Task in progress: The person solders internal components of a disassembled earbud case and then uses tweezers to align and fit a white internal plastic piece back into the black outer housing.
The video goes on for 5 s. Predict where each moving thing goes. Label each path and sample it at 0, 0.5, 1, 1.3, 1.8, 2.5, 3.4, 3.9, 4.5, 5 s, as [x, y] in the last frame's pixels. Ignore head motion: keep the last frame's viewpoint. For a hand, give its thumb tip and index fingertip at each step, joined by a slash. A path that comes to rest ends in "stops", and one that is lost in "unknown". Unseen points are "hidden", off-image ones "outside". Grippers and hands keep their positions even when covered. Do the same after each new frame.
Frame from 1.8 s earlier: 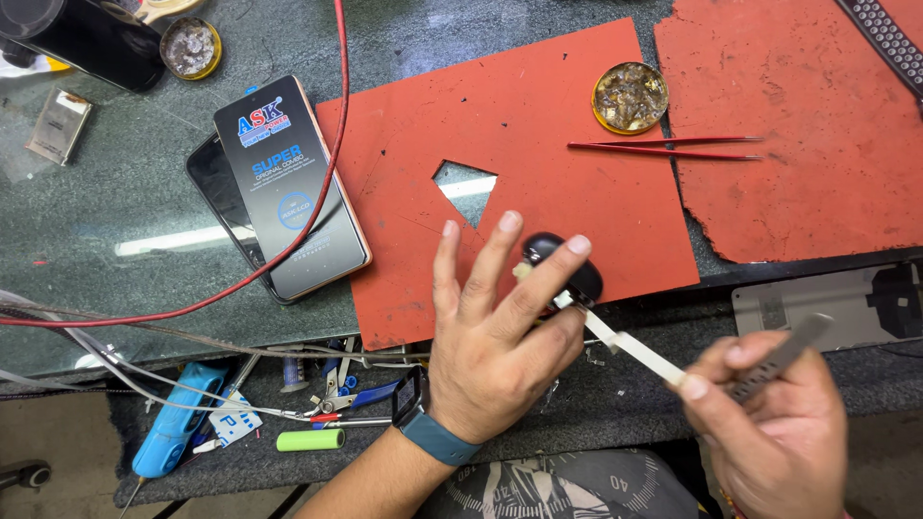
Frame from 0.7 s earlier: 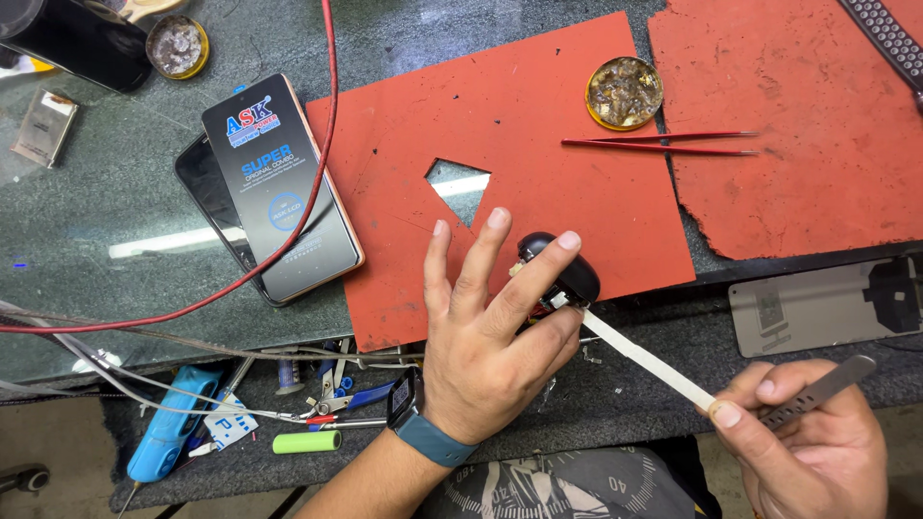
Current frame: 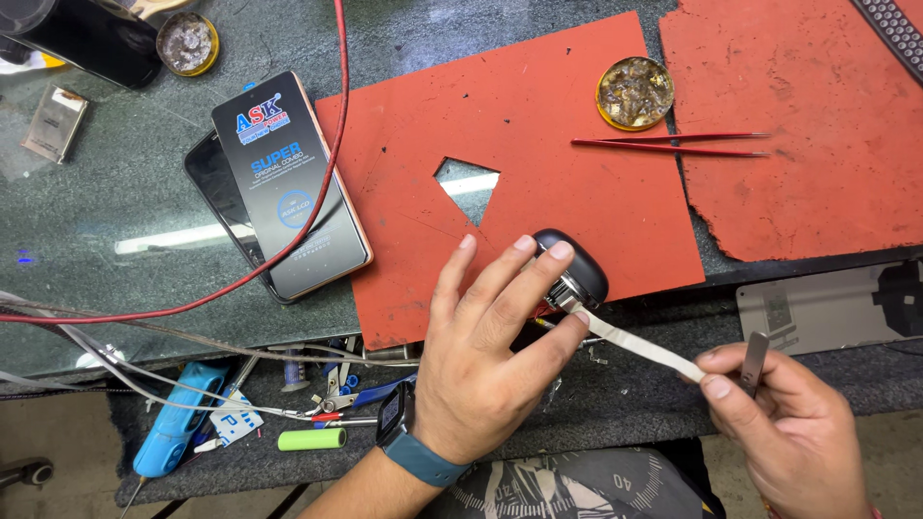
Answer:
black earbud case: [570, 271] [574, 274] [573, 268] [580, 272] [575, 269] [566, 265] [543, 291] [484, 281] [494, 284] [516, 292]
silver metal tweezers: [751, 368] [747, 343] [737, 321] [693, 292] [670, 297] [651, 294] [644, 304] [623, 334] [594, 380] [601, 356]
white tape strip: [640, 346] [645, 339] [647, 356] [598, 316] [583, 309] [573, 302] [565, 329] [518, 314] [518, 388] [531, 355]
left hand: [560, 340]/[578, 322] [583, 343]/[576, 323] [586, 340]/[572, 314] [590, 349]/[581, 320] [582, 328]/[562, 302] [534, 284]/[521, 220] [496, 321]/[482, 250] [467, 293]/[472, 237] [480, 301]/[479, 240] [501, 323]/[501, 245]
right hand: [716, 383]/[702, 364] [714, 358]/[692, 345] [696, 338]/[684, 316] [654, 309]/[648, 283] [625, 301]/[626, 282] [593, 309]/[612, 256] [584, 332]/[590, 276] [556, 339]/[568, 322] [546, 378]/[542, 359] [561, 356]/[554, 320]

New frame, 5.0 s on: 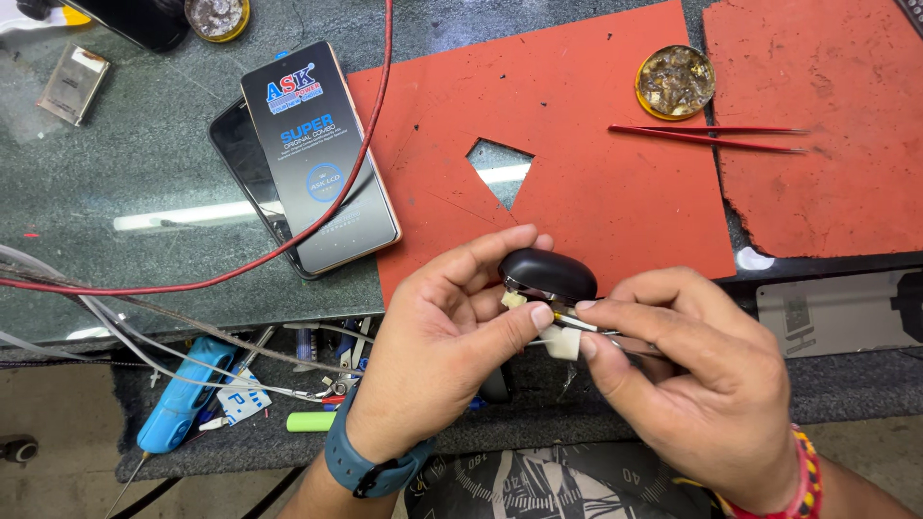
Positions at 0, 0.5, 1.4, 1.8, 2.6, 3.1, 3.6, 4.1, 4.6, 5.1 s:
black earbud case: [548, 278] [534, 264] [541, 261] [543, 264] [536, 262] [539, 259] [531, 254] [526, 248] [525, 251] [531, 262]
silver metal tweezers: [635, 346] [629, 342] [607, 347] [586, 344] [625, 395] [568, 371] [546, 367] [522, 350] [556, 326] [612, 320]
white tape strip: [562, 343] [558, 361] [546, 317] [547, 309] [552, 310] hidden hidden hidden hidden [551, 300]
left hand: [534, 309]/[533, 230] [520, 284]/[487, 249] [523, 298]/[495, 242] [525, 294]/[510, 225] [518, 286]/[514, 215] [520, 290]/[520, 217] [516, 286]/[519, 213] [511, 283]/[518, 212] [521, 289]/[511, 211] [514, 286]/[503, 210]
right hand: [591, 345]/[587, 309] [597, 341]/[594, 319] [570, 326]/[565, 297] [558, 341]/[556, 310] [610, 408]/[592, 368] [587, 325]/[561, 304] [575, 317]/[543, 285] [559, 305]/[517, 278] [556, 296]/[546, 264] [569, 323]/[593, 231]

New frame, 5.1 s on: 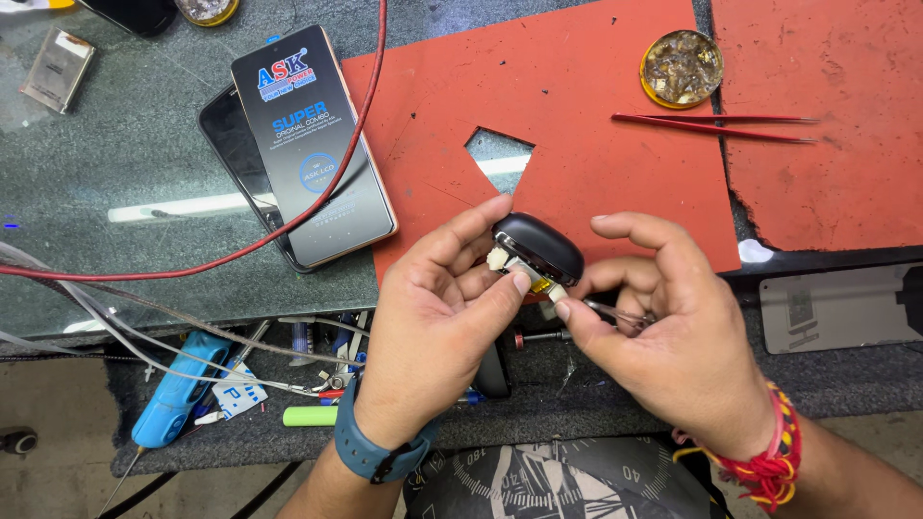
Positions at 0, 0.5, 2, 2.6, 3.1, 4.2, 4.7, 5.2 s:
black earbud case: [537, 254] [541, 254] [524, 234] stops
silver metal tweezers: [617, 313] [614, 328] [527, 316] [543, 326] [550, 306] [532, 324] [526, 316] [524, 301]
white tape strip: [557, 293] [554, 298] [518, 298] [518, 304] [523, 294] [518, 299] [518, 298] [510, 324]
left hand: [519, 278]/[508, 200] [535, 285]/[516, 205] [499, 252]/[496, 193] [501, 260]/[507, 211] [499, 266]/[509, 218] [487, 259]/[496, 233] [503, 281]/[511, 251] [493, 261]/[493, 234]
right hand: [573, 316]/[600, 222] [565, 317]/[603, 235] [569, 294]/[520, 261] [574, 296]/[539, 272] [551, 283]/[544, 256] [552, 298]/[534, 269] [542, 299]/[535, 267] [533, 294]/[537, 264]

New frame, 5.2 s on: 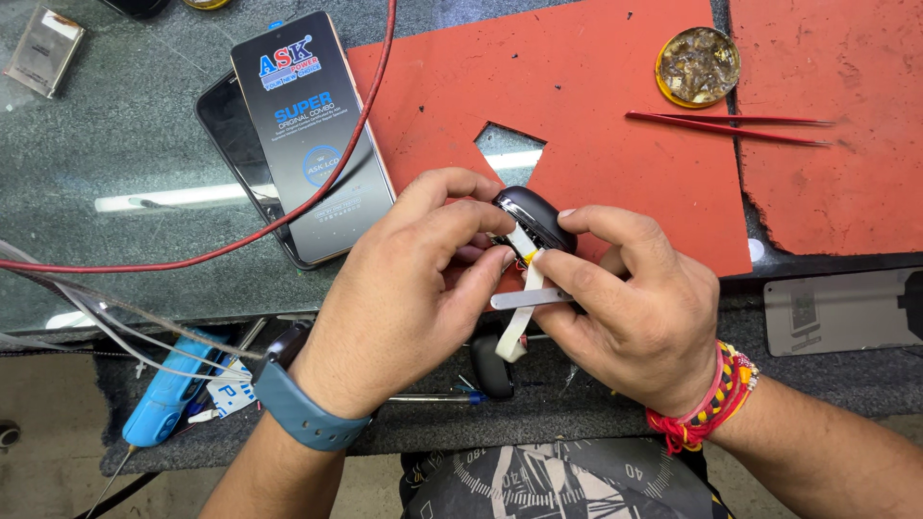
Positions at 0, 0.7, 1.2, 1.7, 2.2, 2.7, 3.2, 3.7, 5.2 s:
black earbud case: [534, 223] [531, 227] [528, 224] [530, 228] [527, 238] [553, 256] [607, 321] [566, 402] [597, 495]
silver metal tweezers: [534, 297] [532, 298] [525, 309] [584, 278] [583, 298] [583, 296] [646, 338] [608, 408] [568, 370]
white tape strip: [519, 320] [518, 321] [522, 288] [519, 295] [529, 296] [551, 329] [605, 387] [513, 381] [580, 492]
grey braided charging cable: [238, 352] [238, 352] [238, 352] [238, 352] [238, 352] [238, 352] [238, 352] [238, 352] [294, 354]
left hand: [504, 256]/[505, 229] [496, 252]/[496, 236] [507, 255]/[506, 233] [516, 257]/[507, 232] [510, 282]/[493, 180] [533, 303]/[512, 173] [543, 450]/[520, 437] [546, 437]/[533, 387] [558, 512]/[551, 467]
right hand: [543, 290]/[549, 260] [539, 290]/[545, 258] [548, 289]/[534, 250] [558, 271]/[572, 230] [556, 278]/[570, 241] [561, 299]/[571, 208] [591, 357]/[591, 289] [563, 438]/[551, 381] [565, 466]/[557, 410]

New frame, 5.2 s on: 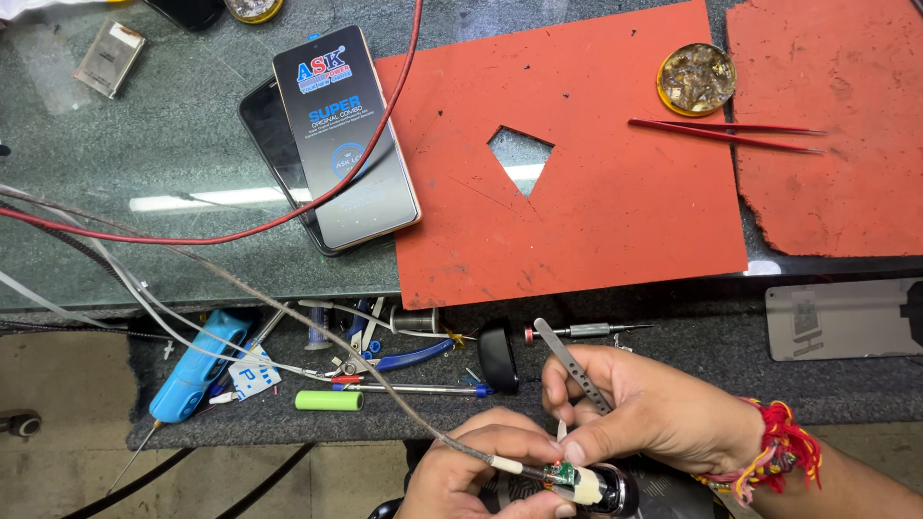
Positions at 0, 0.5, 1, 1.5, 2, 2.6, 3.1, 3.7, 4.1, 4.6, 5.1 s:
black earbud case: [598, 487] [590, 452] [558, 417] [560, 398] [555, 398] [558, 426] [553, 413] [559, 402] [560, 403] [555, 397] [551, 392]
silver metal tweezers: [571, 366] [559, 366] [635, 407] [628, 392] [634, 383] [631, 347] [626, 379] [621, 366] [643, 365] [628, 372] [620, 377]
white tape strip: [583, 484] [572, 450] [531, 414] [536, 395] [530, 390] [535, 438] [529, 412] [526, 389] [527, 390] [536, 386] [531, 381]
grey braided charging cable: [317, 327] [301, 358] [300, 345] [307, 349] [306, 344] [304, 373] [312, 330] [322, 326] [319, 330] [315, 332] [311, 338]
left hand: [560, 505]/[555, 460] [557, 491]/[544, 446] [523, 441]/[499, 388] [536, 428]/[517, 373] [539, 416]/[525, 375] [536, 449]/[512, 422] [534, 448]/[520, 367] [531, 414]/[533, 382] [535, 413]/[531, 380] [534, 406]/[529, 373] [534, 402]/[527, 373]
right hand: [567, 457]/[561, 406] [555, 417]/[553, 415] [582, 459]/[568, 386] [575, 425]/[565, 364] [583, 420]/[570, 367] [609, 391]/[571, 357] [582, 429]/[571, 372] [588, 405]/[557, 359] [606, 404]/[568, 362] [585, 402]/[565, 364] [576, 406]/[556, 365]

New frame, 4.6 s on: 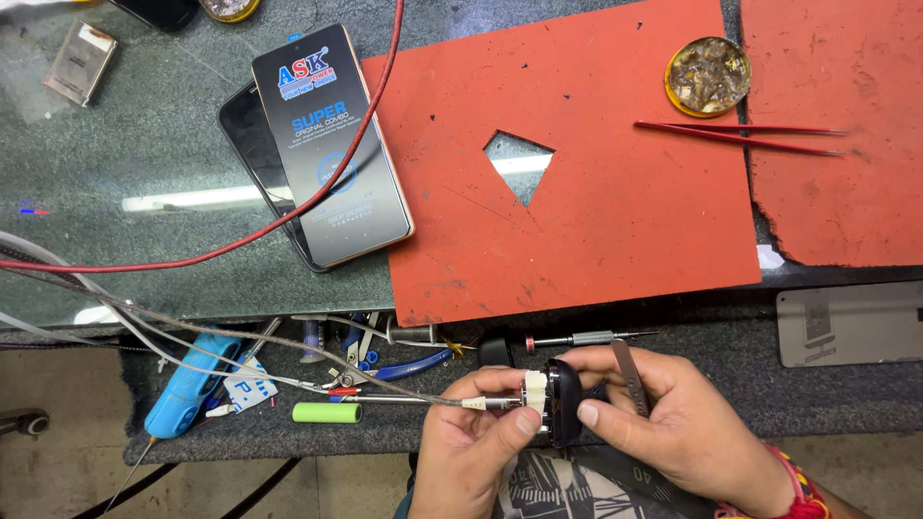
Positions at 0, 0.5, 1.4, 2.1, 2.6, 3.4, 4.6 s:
black earbud case: [555, 404] [551, 399] [574, 388] [575, 391] [578, 394] [583, 395] [594, 401]
silver metal tweezers: [630, 378] [622, 383] [630, 360] [622, 361] [626, 359] [639, 363] [648, 353]
white tape strip: [535, 392] [531, 388] [554, 390] [558, 394] [562, 397] [568, 398] [563, 414]
left hand: [534, 414]/[528, 378] [533, 410]/[526, 379] [529, 435]/[518, 392] [540, 422]/[538, 396] [542, 429]/[545, 397] [570, 467]/[552, 371] [594, 473]/[559, 366]
right hand: [586, 409]/[566, 368] [577, 414]/[557, 370] [595, 405]/[574, 356] [588, 401]/[565, 351] [593, 399]/[564, 352] [595, 409]/[573, 351] [626, 382]/[578, 366]

